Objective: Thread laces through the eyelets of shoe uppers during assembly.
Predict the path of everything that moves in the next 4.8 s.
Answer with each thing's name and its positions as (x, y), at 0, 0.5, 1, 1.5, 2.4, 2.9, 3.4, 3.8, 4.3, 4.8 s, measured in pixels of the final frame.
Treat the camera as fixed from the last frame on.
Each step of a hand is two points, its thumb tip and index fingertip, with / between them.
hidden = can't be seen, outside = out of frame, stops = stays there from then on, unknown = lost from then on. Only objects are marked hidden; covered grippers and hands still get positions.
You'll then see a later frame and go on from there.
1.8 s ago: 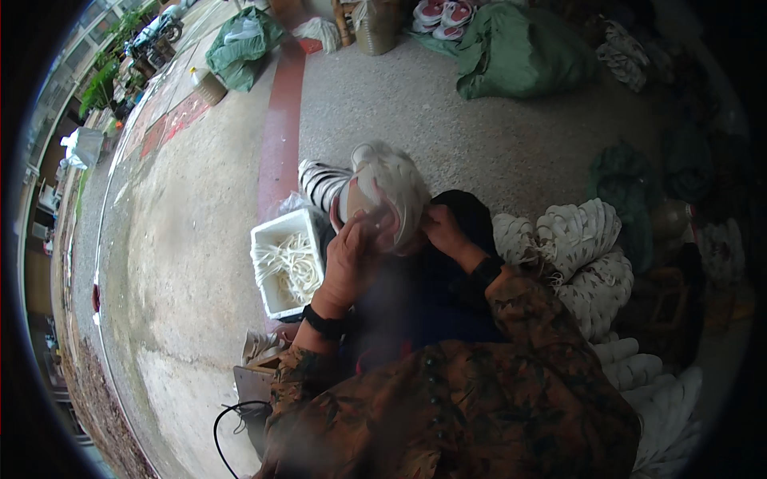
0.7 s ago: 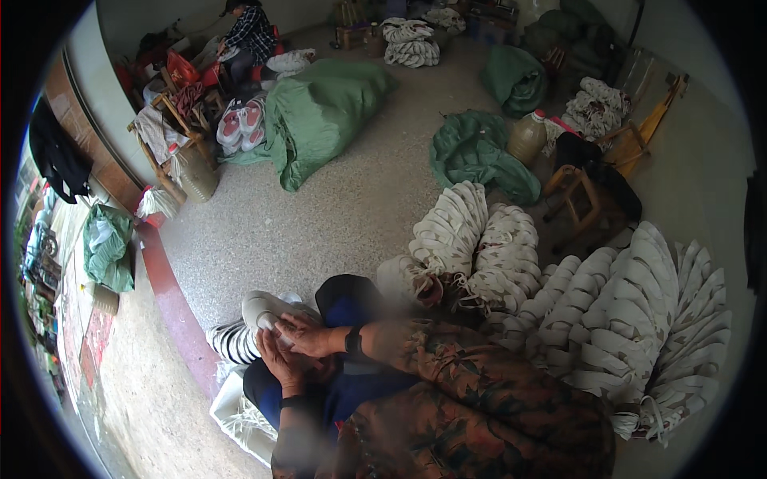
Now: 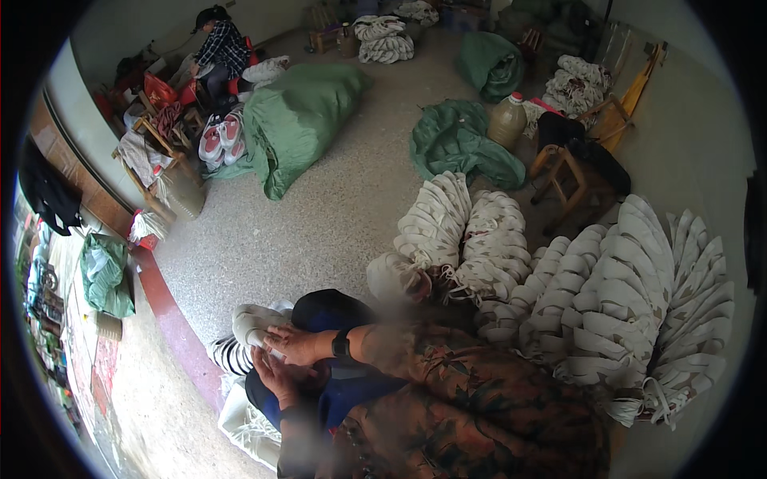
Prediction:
flat white shoelace: hidden hidden hidden hidden hidden (198, 406) (182, 392) (224, 389) (244, 380) (283, 386)
left hand: (268, 357)/(259, 349) (265, 418)/(262, 415) (285, 417)/(278, 417) (290, 428)/(287, 427) (294, 422)/(293, 423) (198, 403)/(211, 412) (163, 416)/(185, 418) (178, 440)/(179, 431) (192, 451)/(186, 440) (252, 440)/(255, 446)
right hand: (285, 365)/(262, 342) (298, 328)/(294, 309) (298, 327)/(294, 308) (295, 327)/(289, 310) (303, 322)/(296, 305) (304, 317)/(297, 301) (225, 397)/(208, 390) (294, 327)/(302, 329) (282, 313)/(295, 318) (300, 327)/(313, 328)

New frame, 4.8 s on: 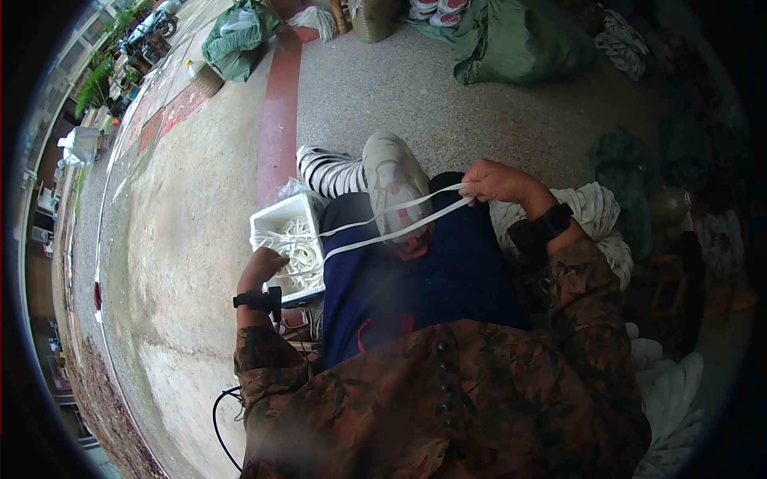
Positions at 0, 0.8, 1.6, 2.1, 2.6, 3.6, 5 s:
nested white and pink shoe uppers: (398, 194) (398, 194) (393, 185) (397, 186) (397, 186) (392, 179) (392, 174)
flat white shoelace: (378, 230) (396, 231) (389, 221) (386, 201) (387, 193) (386, 204) (384, 190)
left hand: (284, 253)/(280, 260) (397, 238)/(396, 226) (393, 218)/(392, 214) (380, 203)/(378, 201) (382, 197)/(380, 195) (381, 197)/(378, 196) (385, 191)/(381, 191)
right hand: (460, 195)/(469, 206) (408, 232)/(415, 238) (400, 209)/(406, 206) (399, 194)/(402, 188) (397, 189)/(401, 185) (391, 195)/(394, 183) (395, 195)/(401, 196)

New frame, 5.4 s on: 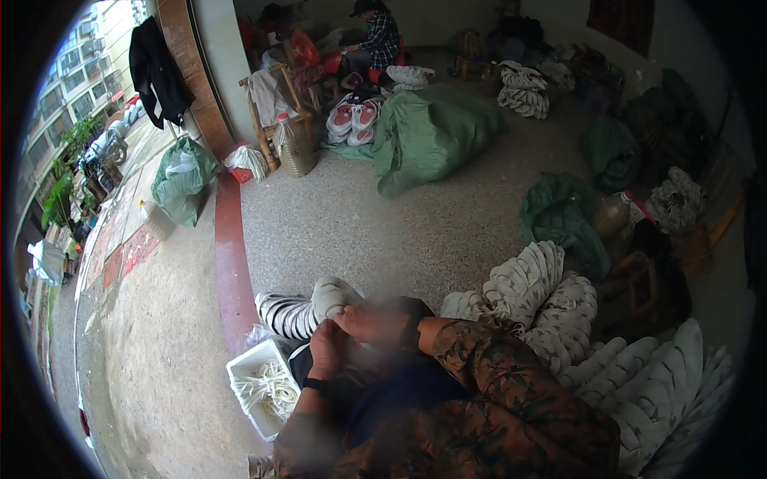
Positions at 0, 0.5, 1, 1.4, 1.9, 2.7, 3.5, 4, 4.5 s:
nested white and pink shoe uppers: (342, 310) (345, 313) (350, 319) (354, 327) (354, 327) (351, 319) (346, 318) stops
flat white shoelace: (334, 320) (339, 326) (350, 366) (346, 328) (344, 330) (332, 334) stops
left hand: (344, 327)/(338, 329) (343, 332)/(338, 330) (346, 332)/(338, 329) (219, 368)/(223, 369) (194, 412)/(202, 417) (360, 349)/(355, 335) (361, 351)/(357, 341) (359, 354)/(358, 340) (356, 345)/(357, 335)
right hand: (349, 329)/(344, 322) (352, 335)/(352, 330) (357, 322)/(359, 320) (549, 211)/(550, 206) (531, 243)/(533, 242) (360, 314)/(365, 317) (358, 320)/(363, 317) stops

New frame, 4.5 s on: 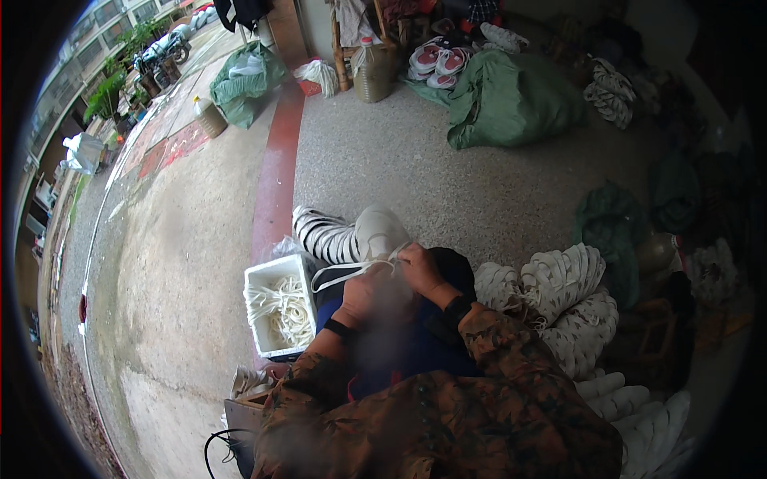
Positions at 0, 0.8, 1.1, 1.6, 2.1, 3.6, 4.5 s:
flat white shoelace: (372, 265) (365, 272) (348, 279) (345, 292) (361, 263) (372, 252) (380, 262)
left hand: (387, 283)/(391, 273) (364, 305)/(365, 313) (341, 287)/(348, 296) (337, 296)/(338, 300) (359, 274)/(365, 279) (382, 273)/(376, 265) (371, 267)/(373, 268)
right hand: (401, 259)/(398, 257) (397, 257)/(400, 259) (360, 284)/(352, 267) (352, 281)/(354, 278) (387, 275)/(383, 269) (381, 261)/(383, 260) (374, 267)/(375, 261)

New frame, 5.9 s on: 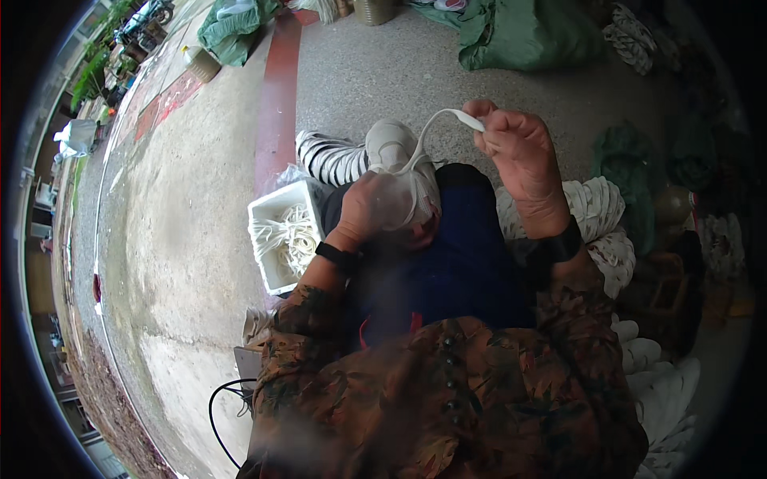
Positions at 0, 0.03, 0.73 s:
flat white shoelace: (417, 153) (420, 152) (403, 163)
left hand: (390, 198)/(393, 182) (393, 206)/(400, 191) (400, 168)/(397, 165)
right hand: (489, 137)/(495, 151) (491, 134)/(496, 148) (412, 157)/(405, 156)

